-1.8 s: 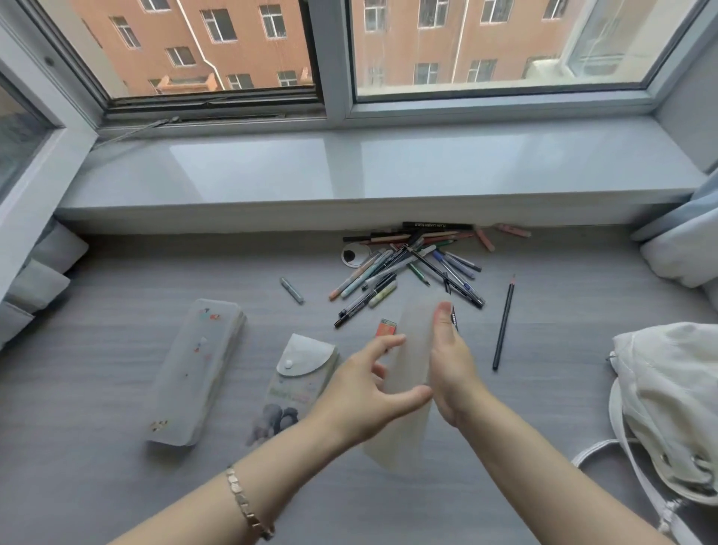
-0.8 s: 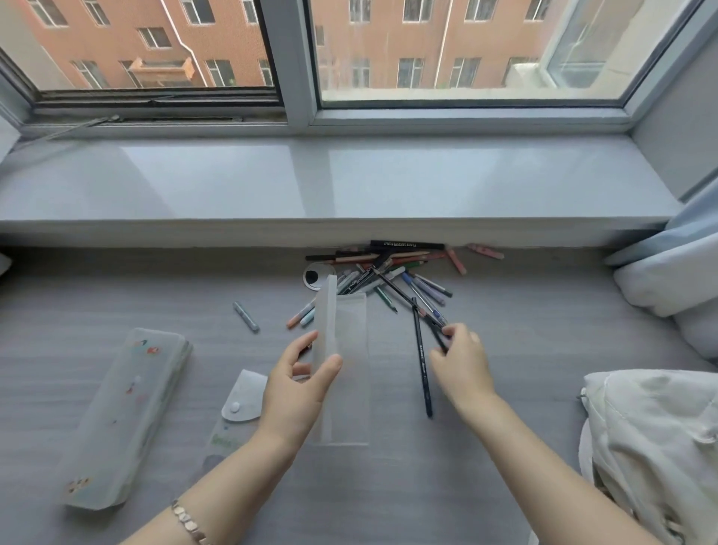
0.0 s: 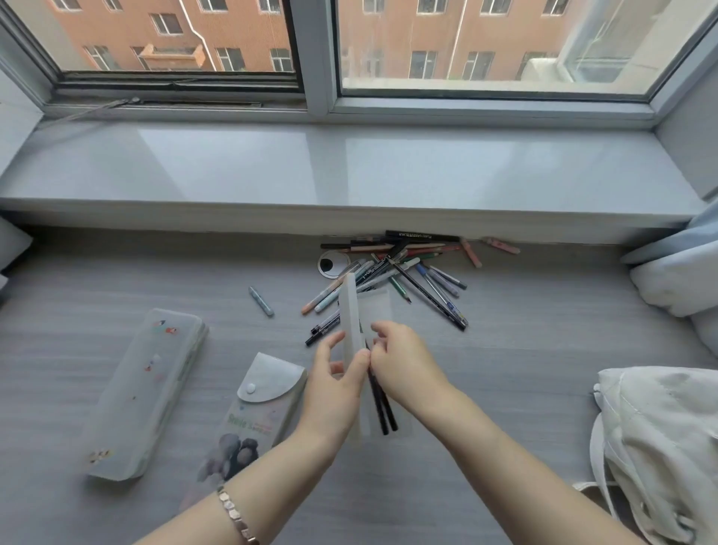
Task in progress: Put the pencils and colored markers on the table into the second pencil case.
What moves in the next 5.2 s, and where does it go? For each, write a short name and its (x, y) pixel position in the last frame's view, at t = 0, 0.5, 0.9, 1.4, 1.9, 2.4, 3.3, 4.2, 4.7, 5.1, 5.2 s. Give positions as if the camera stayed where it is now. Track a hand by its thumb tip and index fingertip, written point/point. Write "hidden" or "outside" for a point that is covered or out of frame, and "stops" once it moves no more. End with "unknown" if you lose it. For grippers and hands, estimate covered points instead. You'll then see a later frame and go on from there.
slim frosted pencil case: (370, 357) (341, 332) (324, 347) (355, 382) (357, 375) (341, 299) (303, 300) (314, 354) (352, 406) (360, 405) (360, 403)
black pencil with pink tip: (384, 398) hidden hidden hidden (352, 398) (328, 357) (294, 300) (295, 376) (332, 444) hidden hidden
long dark pencil: (425, 294) (419, 296) (436, 307) (422, 375) (374, 386) (342, 308) (306, 305) (317, 365) (355, 415) (359, 413) (363, 412)
green pencil: (399, 289) (402, 304) (405, 318) (351, 384) (363, 369) (338, 318) (301, 303) (314, 354) (351, 397) (352, 405) (356, 406)
natural wood pencil: (384, 247) (384, 247) (384, 247) (384, 247) (384, 247) (384, 247) (362, 246) (435, 282) (416, 317) (403, 367) (400, 369)
black pencil with gold lettering: (342, 245) (342, 245) (342, 245) (342, 245) (342, 245) (342, 246) (341, 247) (390, 321) (363, 399) (389, 401) (380, 398)
left hand: (363, 346)/(347, 324) (333, 322)/(317, 302) (322, 335)/(306, 314) (346, 364)/(334, 341) (355, 359)/(344, 336) (333, 284)/(319, 270) (291, 283)/(279, 271) (316, 330)/(305, 313) (341, 377)/(336, 359) (353, 386)/(337, 359) (353, 384)/(337, 357)
right hand: (381, 339)/(363, 332) (398, 285)/(410, 281) (424, 318)/(428, 323) (378, 312)/(377, 314) (371, 358)/(375, 320) (422, 251)/(410, 246) (368, 256)/(374, 248) (460, 315)/(445, 296) (423, 328)/(401, 306) (376, 366)/(377, 353) (361, 372)/(375, 359)

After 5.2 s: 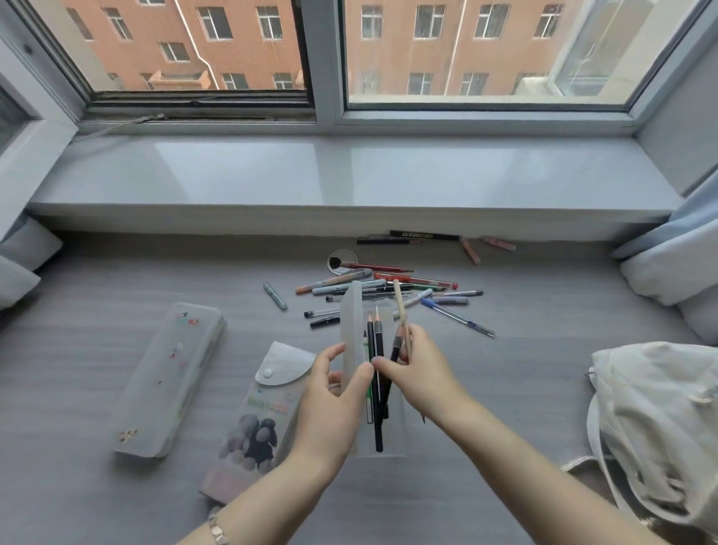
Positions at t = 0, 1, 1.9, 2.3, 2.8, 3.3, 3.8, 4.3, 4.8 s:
slim frosted pencil case: (372, 376) (364, 371) (354, 296) (341, 285) (335, 309) (349, 375) (356, 399) (353, 393) (363, 382)
black pencil with pink tip: hidden hidden hidden hidden (325, 324) (337, 386) (346, 399) (343, 395) hidden
long dark pencil: (375, 385) (364, 381) (354, 305) (342, 291) (335, 317) (350, 384) (349, 409) (349, 402) (361, 400)
green pencil: (368, 382) (358, 376) (350, 307) (336, 285) (329, 311) (345, 373) (354, 394) (354, 390) hidden
natural wood pencil: (408, 346) (411, 323) (362, 292) (348, 275) (342, 302) (359, 378) (363, 406) (364, 401) hidden
black pencil with gold lettering: (390, 373) (370, 361) (369, 291) (354, 273) (349, 298) (367, 370) (366, 389) (365, 384) hidden
red pencil: (376, 267) (376, 267) (376, 267) (372, 234) (395, 241) (411, 345) (394, 371) (382, 375) (373, 416)
black pencil with gray end: (385, 240) (385, 240) (385, 240) (377, 240) (386, 257) (398, 366) (374, 391) (373, 384) hidden
left hand: (366, 359)/(351, 337) (359, 360)/(344, 334) (347, 280)/(335, 269) (332, 271)/(322, 260) (324, 295)/(315, 283) (338, 364)/(331, 343) (347, 382)/(334, 364) (345, 378)/(333, 359) (356, 373)/(349, 353)
right hand: (373, 352)/(385, 339) (403, 312)/(391, 332) (392, 258)/(383, 250) (399, 241)/(387, 228) (395, 263)/(392, 263) (382, 358)/(377, 371) (399, 379)/(377, 353) (368, 368)/(365, 393) (355, 367)/(364, 327)

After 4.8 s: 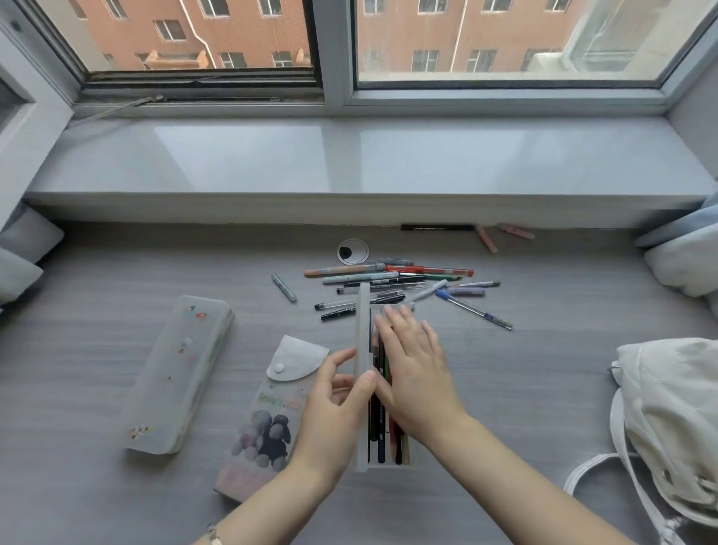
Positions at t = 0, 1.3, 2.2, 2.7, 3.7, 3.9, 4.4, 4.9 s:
slim frosted pencil case: (381, 380) (381, 311) (400, 381) (396, 385) (386, 337) (386, 351) (396, 375) (403, 369)
long dark pencil: (379, 399) (375, 329) (392, 390) (387, 385) (384, 319) (376, 342) (386, 371) (391, 371)
natural wood pencil: hidden (393, 324) (404, 357) (413, 380) (407, 321) (395, 343) (409, 372) (415, 358)
red pencil: (393, 416) (386, 328) (406, 404) (407, 408) (406, 354) (394, 364) (400, 396) (411, 393)
black pencil with gray end: hidden (399, 314) (423, 387) (419, 376) (422, 336) (409, 345) (418, 369) (426, 386)
short green pencil: (441, 276) (432, 277) (402, 399) (397, 398) (396, 347) (386, 369) (392, 399) (401, 391)
short gray pencil: (476, 284) (445, 269) (421, 331) (412, 353) hidden hidden (412, 336) (429, 454)
left hand: (373, 371)/(366, 350) (369, 302)/(362, 287) (386, 367)/(379, 340) (379, 367)/(373, 344) (400, 381)/(370, 328) (388, 365)/(365, 327) (390, 387)/(380, 340) (398, 372)/(379, 332)
right hand: (371, 363)/(379, 322) (454, 275)/(454, 272) (412, 361)/(405, 365) (399, 354)/(389, 363) (417, 364)/(388, 353) (430, 352)/(417, 339) (424, 319)/(413, 289) (411, 323)/(410, 292)

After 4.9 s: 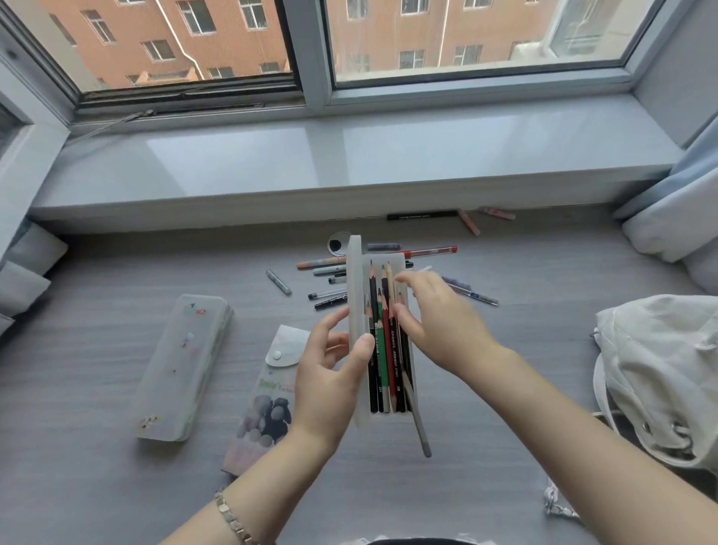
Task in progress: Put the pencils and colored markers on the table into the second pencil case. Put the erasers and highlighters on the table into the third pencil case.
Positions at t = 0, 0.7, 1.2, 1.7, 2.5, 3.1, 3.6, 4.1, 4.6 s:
slim frosted pencil case: (379, 331) (355, 347) (346, 345) (371, 347) (246, 345) (235, 374) stops
large clear pencil case with stickers: (182, 367) (182, 367) (182, 367) (182, 367) (182, 367) (185, 364) (340, 346) (368, 382) (382, 377)
long dark pencil: (372, 339) (351, 354) (340, 352) (367, 358) hidden hidden hidden hidden hidden
natural wood pencil: (394, 326) (366, 346) (358, 342) (386, 351) hidden hidden hidden hidden hidden
red pencil: (389, 354) (362, 363) (354, 359) (378, 364) hidden hidden hidden hidden hidden
black pencil with gray end: (404, 348) (376, 361) (370, 359) (395, 368) hidden hidden hidden hidden hidden
short green pencil: (381, 354) (356, 372) (348, 364) (372, 372) hidden hidden hidden hidden hidden
short gray pencil: (417, 418) (401, 471) (418, 369) (390, 375) hidden hidden hidden hidden hidden
left hand: (378, 339)/(361, 306) (352, 339)/(338, 320) (339, 341)/(326, 319) (369, 340)/(353, 320) (255, 361)/(227, 339) (207, 367)/(161, 349) (347, 340)/(325, 316) (386, 384)/(345, 328) (341, 361)/(370, 363)
right hand: (394, 299)/(392, 272) (405, 468)/(393, 442) (409, 361)/(410, 353) (403, 336)/(392, 346) (367, 365)/(355, 365) (382, 374)/(369, 373) (350, 334)/(345, 318) (381, 365)/(365, 349) (436, 342)/(421, 334)

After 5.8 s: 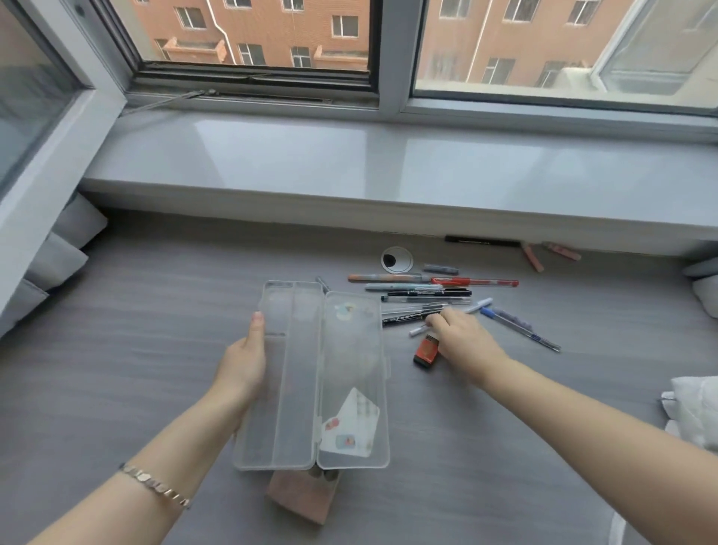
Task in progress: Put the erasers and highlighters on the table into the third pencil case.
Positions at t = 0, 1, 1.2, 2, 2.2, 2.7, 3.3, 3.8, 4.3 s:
large clear pencil case with stickers: (314, 376) (461, 428) (488, 461) (535, 467) (511, 416) (441, 369) (416, 385) (425, 391) (517, 465)
orange eraser: (427, 351) (416, 397) (447, 442) (486, 414) (468, 382) (409, 356) (394, 373) (396, 366) (478, 417)
small yellow-green highlighter: hidden hidden hidden (501, 360) (487, 335) (428, 309) (406, 326) (411, 318) hidden
small gray highlighter: (441, 269) (441, 269) (441, 269) (441, 269) (441, 269) (434, 265) (330, 275) (370, 254) (532, 354)
small light blue highlighter: (323, 285) (323, 285) (323, 285) (323, 285) (323, 285) (323, 285) (322, 290) (358, 263) (495, 361)
left hand: (256, 311)/(273, 339) (404, 359)/(412, 374) (425, 371)/(435, 396) (475, 358)/(488, 386) (454, 334)/(471, 353) (396, 313)/(416, 326) (379, 327)/(392, 344) (382, 320)/(396, 333) (472, 362)/(485, 376)
right hand: (443, 332)/(427, 315) (410, 402)/(401, 398) (447, 454)/(423, 417) (499, 336)/(487, 316) (477, 321)/(477, 294) (438, 265)/(437, 261) (324, 287)/(340, 285) (361, 274)/(352, 252) (488, 360)/(500, 341)

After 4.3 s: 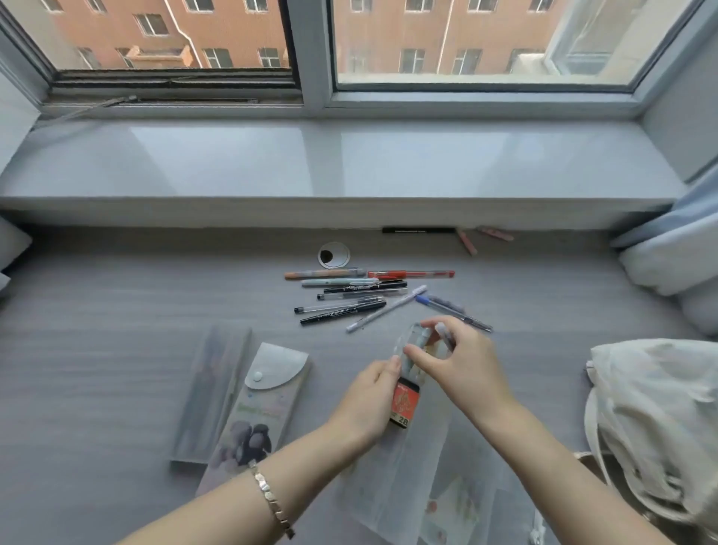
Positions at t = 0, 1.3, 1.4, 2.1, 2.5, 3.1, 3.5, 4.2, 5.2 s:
large clear pencil case with stickers: (426, 446) (460, 483) (461, 484) (437, 383) (436, 340) (431, 349) (411, 354) (380, 365) (389, 367)
orange eraser: (404, 403) (433, 425) (433, 424) (406, 354) (406, 315) (395, 323) (373, 341) (354, 371) (353, 370)
small yellow-green highlighter: hidden hidden hidden (420, 309) (418, 274) (406, 282) (360, 293) (328, 322) (323, 325)
small gray highlighter: (445, 336) (435, 378) (435, 375) (412, 307) (411, 273) (398, 280) (352, 295) (318, 327) (314, 330)
small light blue highlighter: (416, 346) (422, 370) (423, 369) (403, 307) (402, 275) (389, 282) (341, 296) (309, 331) (305, 333)
small purple highlighter: (448, 305) (448, 305) (448, 305) (447, 289) (446, 294) (443, 305) (440, 316) (384, 403) hidden
small salmon pink highlighter: (467, 242) (467, 242) (467, 242) (467, 242) (462, 236) (447, 270) (430, 312) (388, 415) hidden
small pink highlighter: (495, 234) (495, 234) (495, 234) (495, 234) (495, 234) (491, 249) (444, 325) (394, 421) hidden
left hand: (392, 349)/(409, 362) (422, 366)/(441, 391) (430, 366)/(441, 394) (392, 311)/(412, 324) (392, 276)/(412, 290) (377, 286)/(400, 293) (349, 306)/(360, 316) (322, 341)/(329, 348) (317, 343)/(335, 352)
right hand: (405, 346)/(416, 325) (426, 343)/(423, 324) (430, 347)/(423, 323) (444, 303)/(440, 294) (462, 237)/(469, 225) (498, 251)/(495, 242) (419, 331)/(434, 348) (367, 407)/(377, 412) (368, 430)/(364, 406)

